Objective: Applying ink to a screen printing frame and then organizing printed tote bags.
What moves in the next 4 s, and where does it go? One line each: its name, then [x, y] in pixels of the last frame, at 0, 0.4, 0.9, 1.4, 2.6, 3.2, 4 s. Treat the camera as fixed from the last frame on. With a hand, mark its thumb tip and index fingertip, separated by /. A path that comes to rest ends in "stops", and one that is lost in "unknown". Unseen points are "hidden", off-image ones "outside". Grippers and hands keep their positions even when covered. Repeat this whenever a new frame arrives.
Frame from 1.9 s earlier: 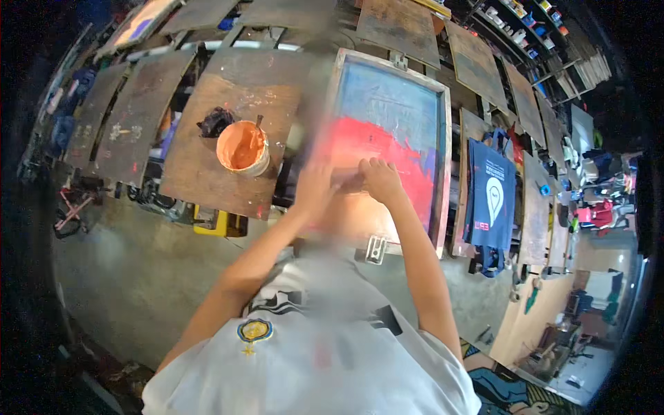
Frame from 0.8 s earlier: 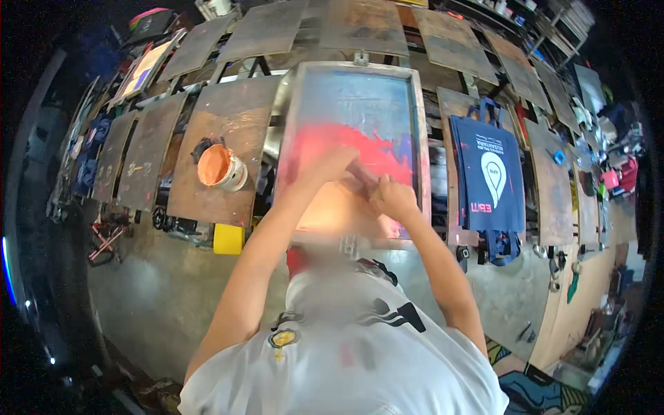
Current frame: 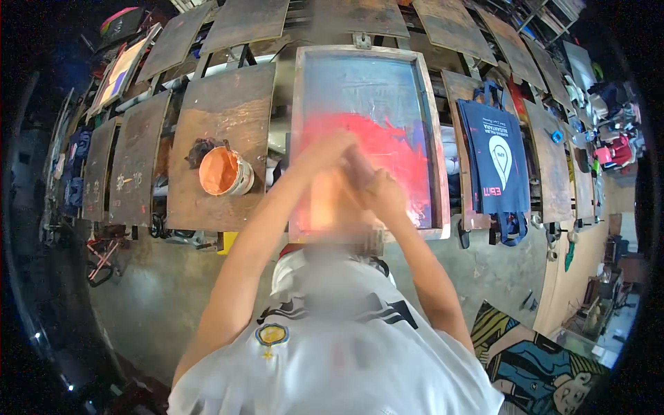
wooden squeegee: [358, 168] [388, 169] [329, 167] [391, 178] [343, 161] [339, 213] [327, 192]
left hand: [349, 168]/[354, 148] [378, 166]/[389, 151] [318, 171]/[315, 150] [381, 168]/[394, 153] [333, 159]/[331, 139] [332, 216]/[325, 199] [317, 197]/[307, 184]
right hand: [366, 186]/[380, 180] [391, 190]/[407, 186] [349, 173]/[356, 162] [394, 198]/[405, 194] [362, 172]/[366, 160] [363, 214]/[363, 200] [352, 194]/[349, 180]

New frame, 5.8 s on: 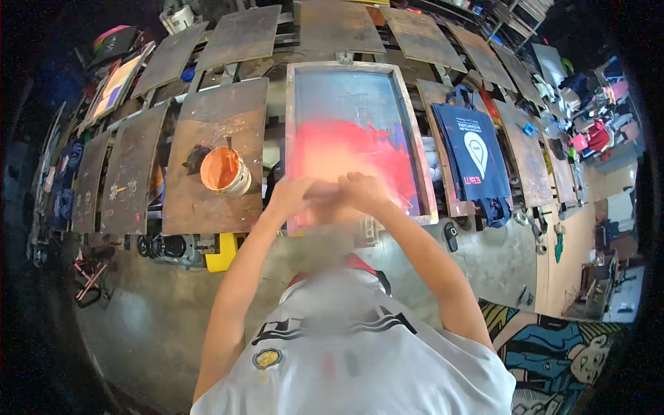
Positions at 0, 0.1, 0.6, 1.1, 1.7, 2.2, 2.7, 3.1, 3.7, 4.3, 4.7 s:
wooden squeegee: [325, 193] [322, 206] [314, 184] [326, 219] [326, 223] [320, 183] [325, 202] [327, 215] [324, 205] stops
left hand: [316, 198]/[309, 183] [317, 212]/[309, 196] [309, 187]/[296, 179] [305, 226]/[305, 211] [307, 231]/[309, 214] [302, 196]/[304, 179] [305, 213]/[304, 196] [307, 226]/[306, 207] [307, 213]/[306, 198] [305, 212]/[303, 196] [310, 216]/[303, 198]
right hand: [345, 189]/[345, 179] [349, 206]/[344, 194] [336, 181]/[333, 174] [346, 213]/[345, 208] [344, 220]/[343, 214] [341, 185]/[341, 181] [346, 199]/[341, 193] [346, 209]/[343, 205] [345, 196]/[345, 193] [346, 197]/[343, 192] [348, 207]/[346, 195]

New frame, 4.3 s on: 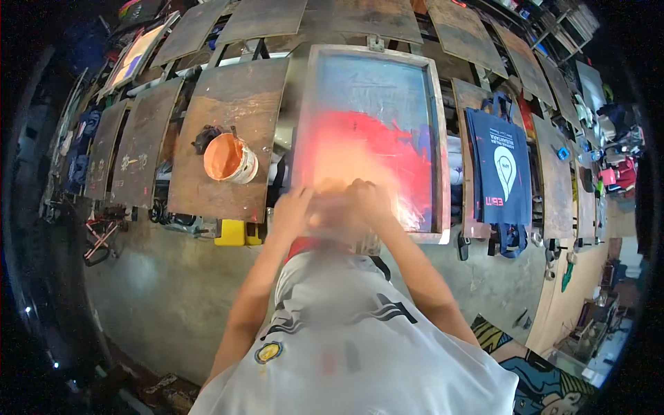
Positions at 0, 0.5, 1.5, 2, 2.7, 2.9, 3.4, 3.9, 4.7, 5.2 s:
wooden squeegee: [331, 204] [331, 205] [328, 175] [329, 209] [334, 213] [335, 214] [328, 179] [330, 204] [332, 208] [393, 174]
left hand: [310, 210]/[311, 194] [316, 215]/[312, 194] [316, 186]/[316, 165] [314, 218]/[311, 198] [316, 222]/[313, 206] [316, 220]/[314, 207] [316, 186]/[311, 173] [313, 205]/[308, 195] [318, 212]/[311, 202] [377, 164]/[393, 150]
right hand: [357, 200]/[355, 195] [357, 212]/[357, 198] [351, 185]/[347, 168] [348, 220]/[346, 200] [356, 218]/[353, 205] [356, 215]/[354, 204] [355, 177]/[351, 172] [355, 194]/[354, 189] [357, 197]/[358, 194] [392, 201]/[405, 191]

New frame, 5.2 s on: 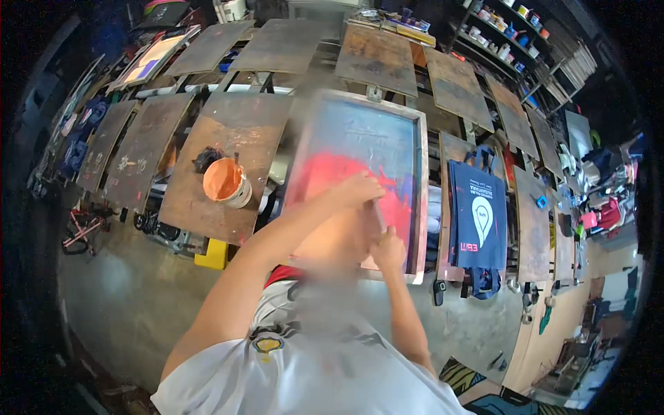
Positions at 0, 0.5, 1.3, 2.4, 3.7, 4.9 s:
wooden squeegee: [375, 217] [351, 197] [317, 207] [311, 207] [360, 209] [351, 224]
left hand: [361, 206]/[377, 195] [333, 196]/[347, 180] [307, 219]/[297, 198] [302, 219]/[289, 206] [344, 207]/[356, 188] [336, 214]/[352, 202]
right hand: [371, 241]/[384, 233] [356, 216]/[371, 211] [338, 214]/[338, 197] [331, 202]/[327, 189] [363, 230]/[379, 220] [345, 245]/[363, 241]

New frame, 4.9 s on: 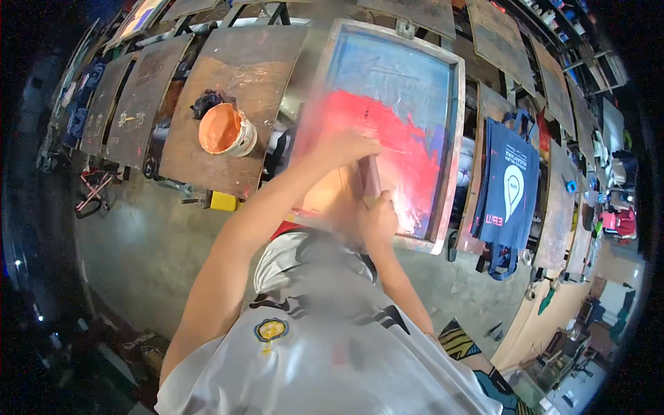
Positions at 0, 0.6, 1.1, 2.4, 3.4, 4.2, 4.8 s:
wooden squeegee: [368, 177] [355, 172] [354, 174] [324, 209] [328, 208] [328, 206] [329, 152]
left hand: [352, 164]/[372, 152] [341, 158]/[360, 147] [342, 156]/[358, 146] [296, 210]/[302, 198] [299, 209]/[307, 195] [298, 205]/[306, 193] [310, 163]/[311, 146]
right hand: [360, 202]/[381, 198] [350, 196]/[368, 189] [348, 197]/[367, 189] [346, 219]/[343, 206] [347, 216]/[347, 201] [348, 220]/[350, 204] [359, 152]/[355, 146]

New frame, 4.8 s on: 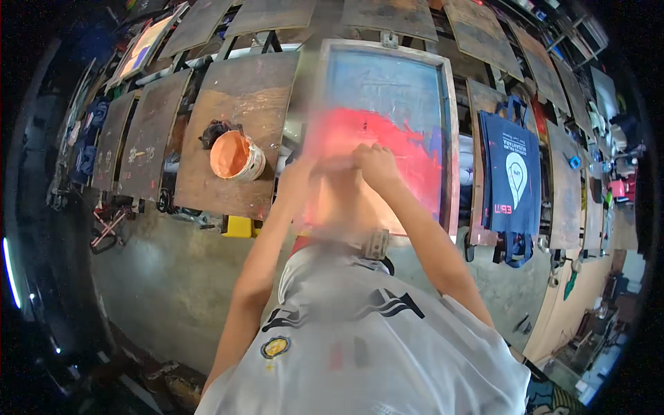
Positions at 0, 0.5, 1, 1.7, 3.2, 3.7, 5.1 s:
wooden squeegee: [335, 165] [346, 194] [364, 202] [342, 173] [346, 202] [340, 189] [411, 187]
left hand: [319, 177]/[318, 161] [342, 224]/[335, 202] [349, 214]/[349, 197] [329, 180]/[327, 158] [331, 209]/[326, 188] [326, 195]/[320, 180] [396, 174]/[413, 162]
right hand: [364, 161]/[359, 156] [369, 175]/[360, 171] [395, 192]/[390, 185] [358, 190]/[368, 176] [367, 210]/[370, 195] [359, 198]/[367, 185] [409, 206]/[420, 207]

